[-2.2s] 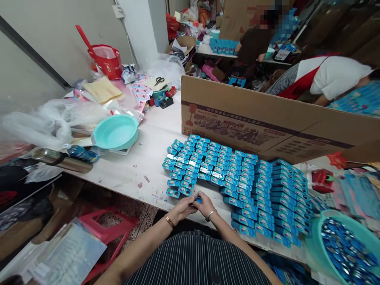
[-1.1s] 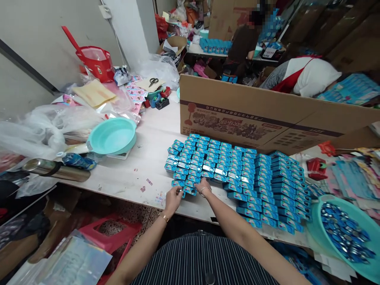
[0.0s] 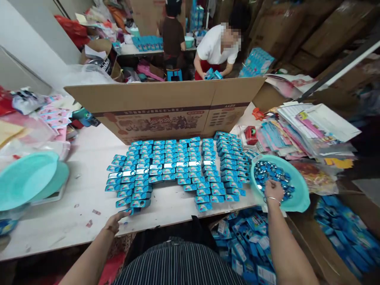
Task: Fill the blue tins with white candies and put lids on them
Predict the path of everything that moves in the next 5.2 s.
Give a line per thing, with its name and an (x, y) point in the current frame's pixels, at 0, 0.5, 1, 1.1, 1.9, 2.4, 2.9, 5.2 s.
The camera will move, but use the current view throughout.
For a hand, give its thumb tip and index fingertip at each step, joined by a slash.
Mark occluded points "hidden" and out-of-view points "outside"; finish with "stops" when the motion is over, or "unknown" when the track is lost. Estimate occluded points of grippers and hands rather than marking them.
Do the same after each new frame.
handful of round blue lids: hidden hidden (285, 200) (270, 198) (191, 197) (146, 196) (161, 201) hidden
left hand: (131, 209)/(125, 210) (131, 208)/(125, 212) (134, 209)/(128, 211) (132, 210)/(127, 211) (129, 214)/(120, 207) (132, 206)/(126, 200) (138, 203)/(122, 195) (248, 172)/(246, 166)
right hand: (266, 181)/(265, 181) (259, 180)/(258, 183) (291, 190)/(289, 196) (269, 190)/(272, 191) (139, 203)/(136, 204) (139, 197)/(141, 198) (157, 196)/(160, 194) (248, 178)/(245, 179)

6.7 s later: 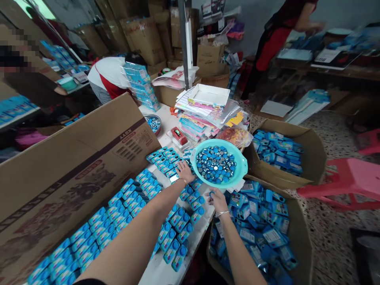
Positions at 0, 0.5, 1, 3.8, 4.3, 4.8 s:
left hand: (196, 176)/(185, 161) (185, 191)/(188, 192) (158, 182)/(159, 180) (164, 161)/(160, 158) unknown
right hand: (209, 191)/(210, 189) (210, 177)/(208, 177) (217, 172)/(216, 171) (176, 156)/(176, 155) (178, 159)/(179, 155) (198, 152)/(199, 154)

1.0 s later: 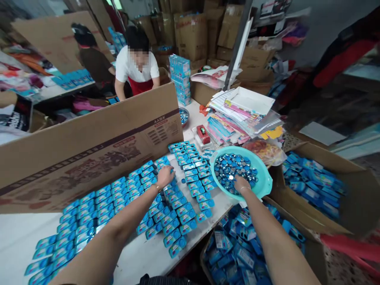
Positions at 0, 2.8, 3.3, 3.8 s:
left hand: (175, 172)/(176, 170) (183, 154)/(181, 150) unknown
right hand: (234, 182)/(233, 180) (196, 153)/(196, 152) (197, 157)/(199, 153) (220, 155)/(220, 158)

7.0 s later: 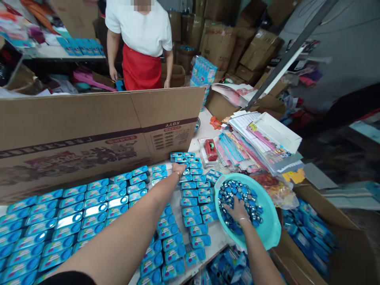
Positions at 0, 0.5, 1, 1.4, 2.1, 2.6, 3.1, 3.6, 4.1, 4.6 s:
handful of round blue lids: hidden hidden (244, 199) (204, 167) hidden hidden hidden hidden hidden (191, 161)
left hand: (187, 165)/(179, 163) (187, 167)/(175, 162) (181, 166)/(177, 155) (179, 164)/(181, 157) (176, 169)/(178, 159) stops
right hand: (228, 201)/(233, 197) (245, 202)/(242, 206) (239, 188)/(238, 189) (200, 164)/(198, 164) (183, 165)/(183, 164) unknown

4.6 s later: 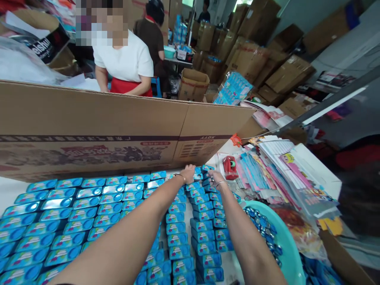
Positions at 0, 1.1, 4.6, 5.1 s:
left hand: (192, 182)/(196, 170) (192, 181)/(196, 169) (215, 188)/(210, 171) (214, 187)/(212, 172)
right hand: (207, 172)/(207, 174) (204, 174)/(202, 173) (221, 171)/(223, 170) (216, 171)/(216, 167)

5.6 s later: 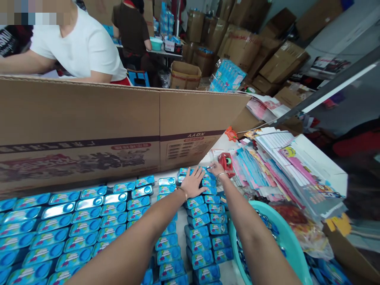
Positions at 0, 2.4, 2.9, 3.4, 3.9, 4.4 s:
teal plastic basin of small round lids: (267, 246) (259, 250) outside (115, 282) outside outside
left hand: (208, 188)/(205, 172) (219, 245)/(217, 241) outside outside outside outside
right hand: (207, 170)/(209, 167) outside (226, 231)/(230, 237) (222, 216)/(227, 220) outside/(135, 273) (140, 270)/(136, 271)

